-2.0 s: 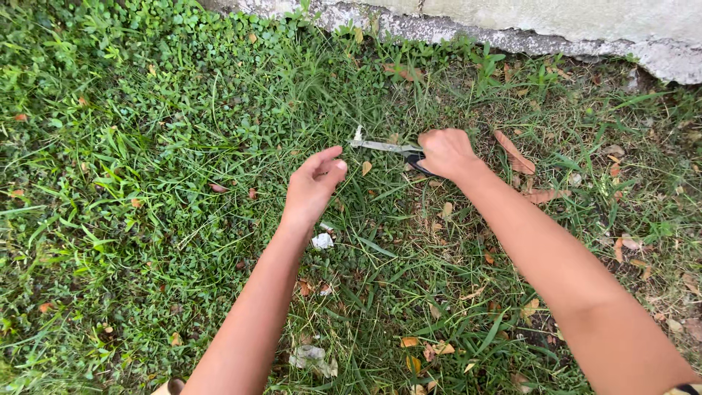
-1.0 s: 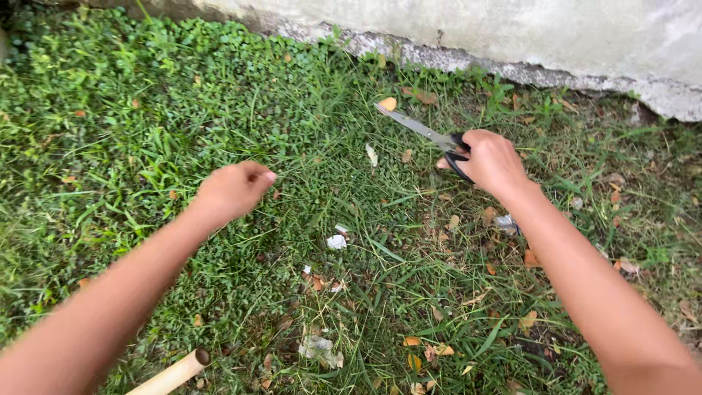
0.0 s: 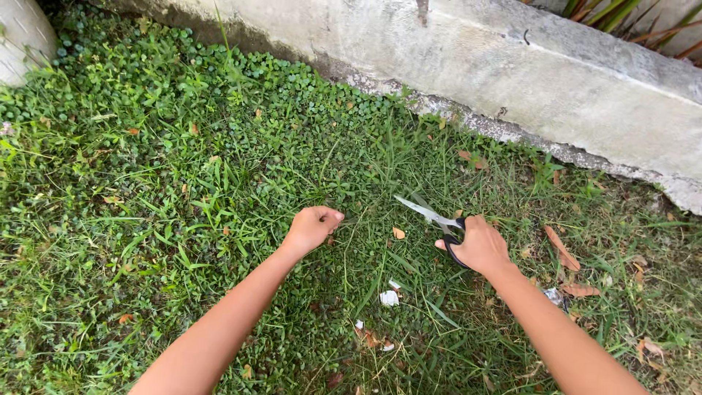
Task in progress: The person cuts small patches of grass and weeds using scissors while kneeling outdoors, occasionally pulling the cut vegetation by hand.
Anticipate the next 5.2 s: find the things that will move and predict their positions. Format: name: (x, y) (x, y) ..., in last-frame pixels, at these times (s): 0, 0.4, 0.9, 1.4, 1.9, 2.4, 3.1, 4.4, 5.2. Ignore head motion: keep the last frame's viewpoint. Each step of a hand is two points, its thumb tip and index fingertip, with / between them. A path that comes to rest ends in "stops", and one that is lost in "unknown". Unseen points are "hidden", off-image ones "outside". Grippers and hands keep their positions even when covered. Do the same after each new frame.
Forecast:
black-handled scissors: (441, 222) (417, 193) (407, 187) (445, 189) (439, 185) (430, 157) (442, 214) (375, 210) (372, 195)
left hand: (341, 218)/(338, 222) (340, 227)/(333, 224) (334, 241)/(319, 242) (333, 239)/(333, 239) (336, 238)/(334, 239) (350, 262)/(324, 241) (326, 221)/(318, 222) (284, 198)/(278, 200) (275, 224)/(251, 212)
right hand: (436, 243)/(467, 234) (411, 211)/(442, 212) (401, 205)/(432, 198) (435, 209)/(472, 200) (428, 203)/(460, 197) (417, 179)/(447, 178) (437, 238)/(469, 227) (370, 229)/(398, 220) (364, 219)/(391, 216)

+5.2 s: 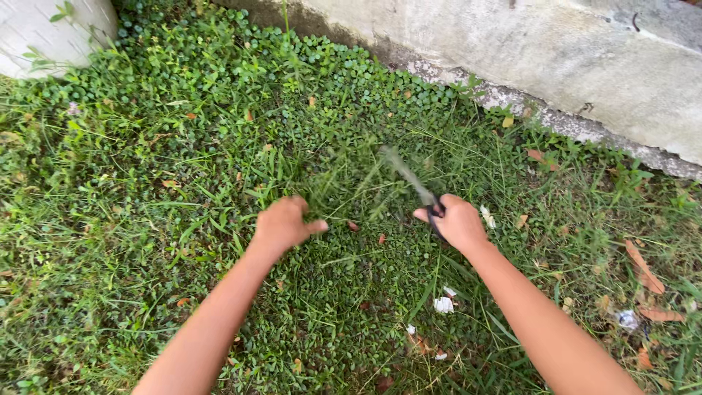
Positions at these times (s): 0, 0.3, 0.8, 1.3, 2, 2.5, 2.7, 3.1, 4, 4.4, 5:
black-handled scissors: (424, 195) (427, 216) (417, 205) (379, 185) (393, 204) (370, 185) (388, 217) (370, 192) (415, 235) (390, 216) (577, 276)
left hand: (324, 223)/(299, 209) (315, 227)/(307, 225) (236, 161)/(236, 169) (247, 177)/(220, 188) (256, 183)/(245, 177) (267, 192)/(261, 187) (258, 195)/(254, 191) (248, 200)/(245, 195) (281, 217)/(280, 213) (294, 224)/(289, 231) (375, 313)/(371, 299)
right hand: (414, 220)/(443, 218) (428, 239)/(457, 216) (412, 225)/(443, 207) (374, 211)/(404, 204) (387, 228)/(414, 221) (361, 214)/(391, 209) (389, 244)/(414, 217) (362, 221)/(394, 215) (410, 258)/(441, 245) (383, 246)/(414, 242) (555, 301)/(590, 297)

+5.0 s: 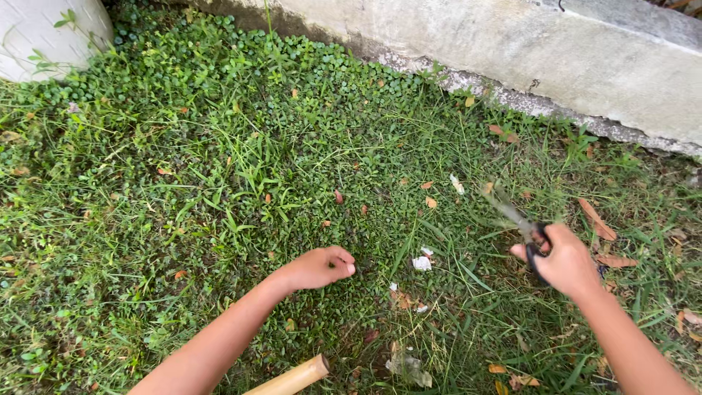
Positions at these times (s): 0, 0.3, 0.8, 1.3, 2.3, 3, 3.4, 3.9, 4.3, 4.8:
black-handled scissors: (526, 228) (450, 238) (470, 251) (453, 259) (480, 206) (484, 247) (478, 311) (475, 321) (426, 323) (488, 328)
left hand: (352, 270)/(350, 262) (376, 313)/(363, 294) (369, 242)/(360, 261) (366, 222)/(361, 241) (358, 179)/(363, 187) (392, 253)/(388, 251) (411, 365)/(402, 360) (379, 326)/(385, 327) (386, 302)/(391, 308) (379, 327)/(376, 313)
right hand: (509, 251)/(539, 246) (449, 261)/(478, 245) (474, 276)/(504, 255) (458, 278)/(483, 263) (471, 229)/(501, 228) (478, 265)/(510, 265) (490, 332)/(507, 305) (489, 347)/(502, 315) (432, 338)/(455, 323) (505, 348)/(509, 313)

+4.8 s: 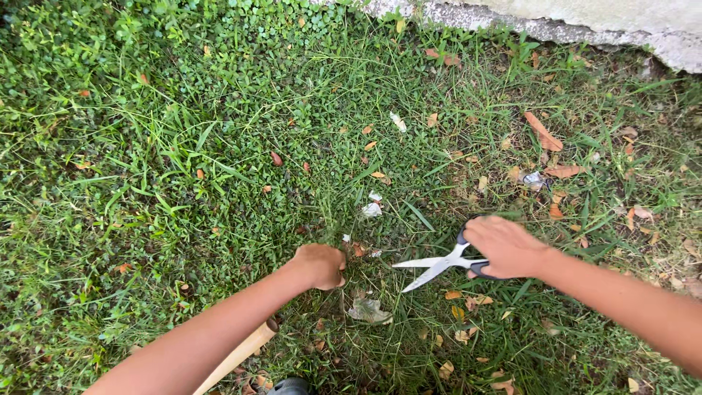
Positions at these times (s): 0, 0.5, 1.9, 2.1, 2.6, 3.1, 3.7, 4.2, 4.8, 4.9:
black-handled scissors: (450, 260) (430, 224) (420, 250) (442, 227) (373, 269) (462, 272) (525, 209) (516, 163) (469, 121) (467, 128)
left hand: (342, 279)/(340, 267) (309, 214)/(311, 211) (351, 218)/(355, 217) (293, 161)/(283, 145) (332, 225)/(329, 218) (336, 280)/(335, 263) (323, 223)/(307, 211) (324, 222)/(312, 196) (304, 228)/(295, 220) (304, 224)/(296, 220)
right hand: (467, 276)/(469, 241) (438, 249)/(454, 220) (426, 264)/(448, 257) (450, 256)/(472, 227) (389, 272)/(399, 253) (479, 279)/(479, 244) (524, 237)/(548, 232) (505, 189)/(536, 173) (456, 143)/(485, 141) (457, 151)/(490, 138)

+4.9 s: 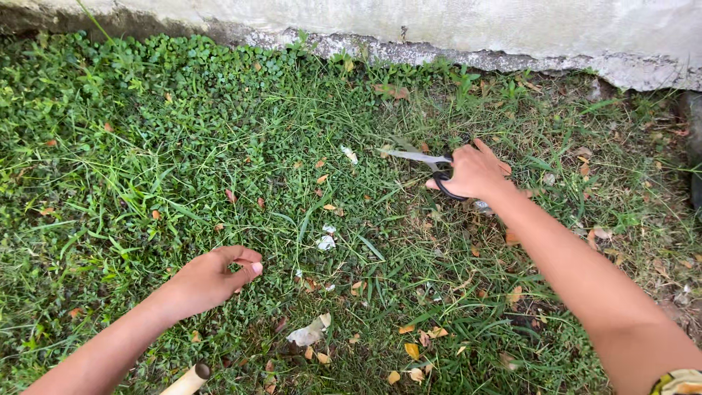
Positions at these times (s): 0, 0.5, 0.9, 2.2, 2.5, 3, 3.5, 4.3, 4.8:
black-handled scissors: (431, 160) (401, 150) (422, 150) (578, 124) (563, 112) (561, 116) (576, 130) (514, 144) (489, 104)
left hand: (264, 270)/(259, 264) (264, 286)/(260, 281) (253, 287)/(252, 287) (355, 138)/(340, 144) (398, 165)/(395, 171) (410, 141)/(411, 149) (400, 140)/(401, 149) (392, 145)/(394, 154) (383, 147)/(387, 155)
right hand: (422, 184)/(455, 168) (398, 174)/(428, 169) (416, 166)/(449, 161) (574, 150)/(621, 126) (564, 133)/(592, 125) (556, 138)/(595, 125) (573, 143)/(606, 131) (531, 149)/(543, 140) (500, 122)/(515, 112)

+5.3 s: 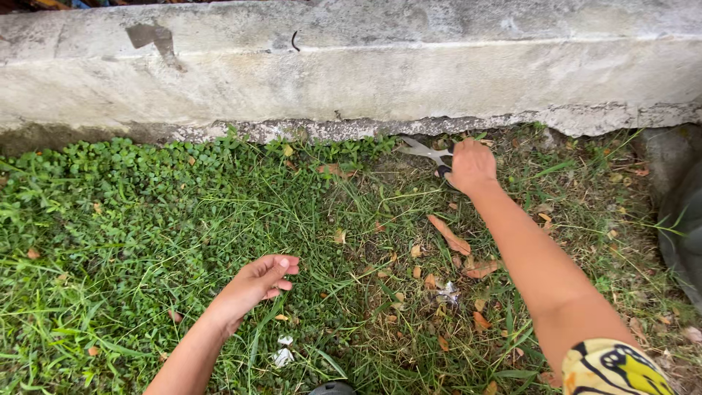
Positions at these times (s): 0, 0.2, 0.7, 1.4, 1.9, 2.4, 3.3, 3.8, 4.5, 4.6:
black-handled scissors: (434, 155) (420, 156) (402, 160) (386, 158) (377, 171) (360, 198) (322, 179) (287, 177) (237, 199) (263, 204)
left hand: (286, 262)/(296, 263) (279, 266)/(291, 267) (273, 276)/(281, 291) (217, 307)/(194, 289) (219, 310)/(210, 290) (224, 306)/(223, 287) (205, 316)/(209, 298) (190, 332)/(192, 311) (182, 335)/(190, 317) (193, 325)/(201, 309)
right hand: (448, 177)/(464, 154) (438, 167)/(445, 157) (421, 181)/(432, 156) (404, 174)/(417, 162) (381, 195)/(407, 171) (380, 200)/(386, 192) (329, 198)/(348, 183) (301, 187)/(317, 177) (258, 215)/(275, 196) (280, 228)/(306, 203)

